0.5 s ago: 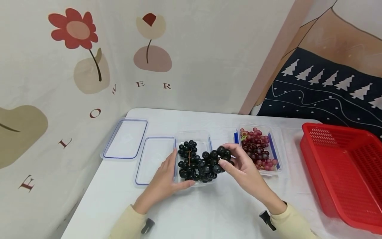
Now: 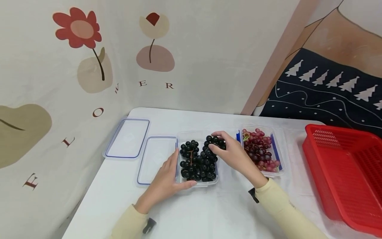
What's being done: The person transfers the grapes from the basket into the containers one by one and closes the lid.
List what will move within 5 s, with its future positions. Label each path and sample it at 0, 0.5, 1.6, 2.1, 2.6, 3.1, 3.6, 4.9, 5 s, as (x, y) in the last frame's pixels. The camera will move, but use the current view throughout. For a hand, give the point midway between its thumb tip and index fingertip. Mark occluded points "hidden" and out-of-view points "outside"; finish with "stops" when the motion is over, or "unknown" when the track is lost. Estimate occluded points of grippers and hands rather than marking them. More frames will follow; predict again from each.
right hand: (205, 140) (195, 138) (201, 159) (202, 163) (201, 161) (197, 159) (199, 160) (202, 162) unknown

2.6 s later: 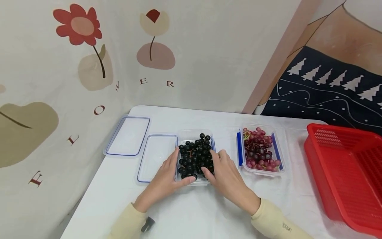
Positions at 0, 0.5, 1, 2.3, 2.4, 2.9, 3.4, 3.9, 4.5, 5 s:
clear lid with blue rim: (158, 158) (158, 158) (158, 158) (159, 158) (158, 159) (155, 161) (151, 161) (149, 153) (166, 145) (177, 146)
left hand: (179, 162) (177, 159) (175, 159) (136, 163) (135, 163) (133, 161) (128, 159) (125, 152) (141, 144) (152, 143)

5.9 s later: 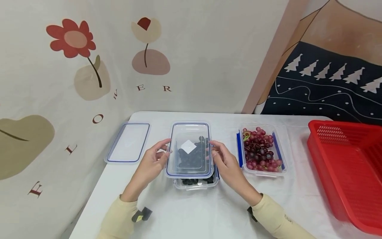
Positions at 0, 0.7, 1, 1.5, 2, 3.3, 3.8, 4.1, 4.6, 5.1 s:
clear lid with blue rim: (190, 149) (194, 140) (195, 135) (196, 132) (198, 145) (194, 156) stops
left hand: (164, 147) (166, 140) (167, 140) (168, 141) (166, 143) (173, 158) stops
right hand: (205, 147) (211, 142) (213, 142) (216, 140) (215, 146) (207, 156) (209, 160) (209, 158) (210, 154) (207, 159)

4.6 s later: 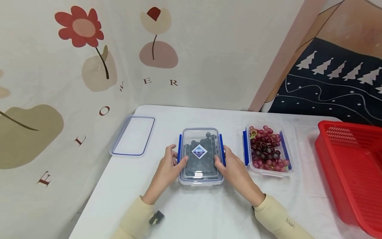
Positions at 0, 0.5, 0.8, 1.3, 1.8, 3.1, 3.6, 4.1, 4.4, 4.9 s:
left hand: (176, 152) (178, 153) (177, 151) (169, 146) (143, 139) (121, 133) (114, 136) (110, 136) (113, 136) (115, 136)

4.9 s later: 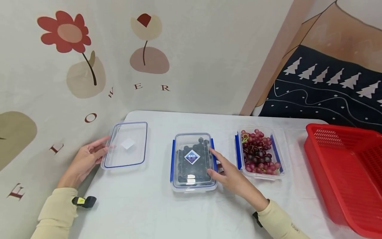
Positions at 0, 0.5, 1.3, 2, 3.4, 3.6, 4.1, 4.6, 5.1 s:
clear lid with blue rim: (127, 145) (132, 142) (145, 141) (156, 145) (179, 149) (181, 150) (189, 152) (193, 152) (199, 151)
left hand: (105, 143) (109, 140) (121, 139) (132, 141) (153, 145) (156, 146) (163, 148) (167, 147) (173, 146)
right hand: (203, 160) (204, 159) (203, 159) (204, 159) (204, 159) (204, 159) (208, 155) (214, 146) (214, 146)

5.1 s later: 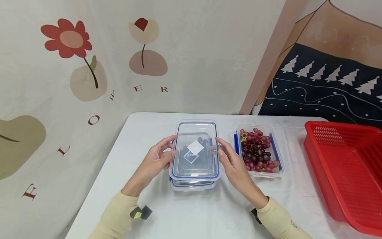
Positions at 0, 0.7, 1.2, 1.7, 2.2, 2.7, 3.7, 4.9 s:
clear lid with blue rim: (196, 149) (207, 150) (217, 149) (224, 148) (231, 145) (238, 145) (249, 145) (261, 146)
left hand: (172, 145) (183, 145) (192, 144) (199, 142) (205, 140) (212, 139) (223, 138) (234, 138)
right hand: (212, 145) (224, 145) (234, 144) (241, 143) (248, 141) (254, 140) (266, 140) (280, 142)

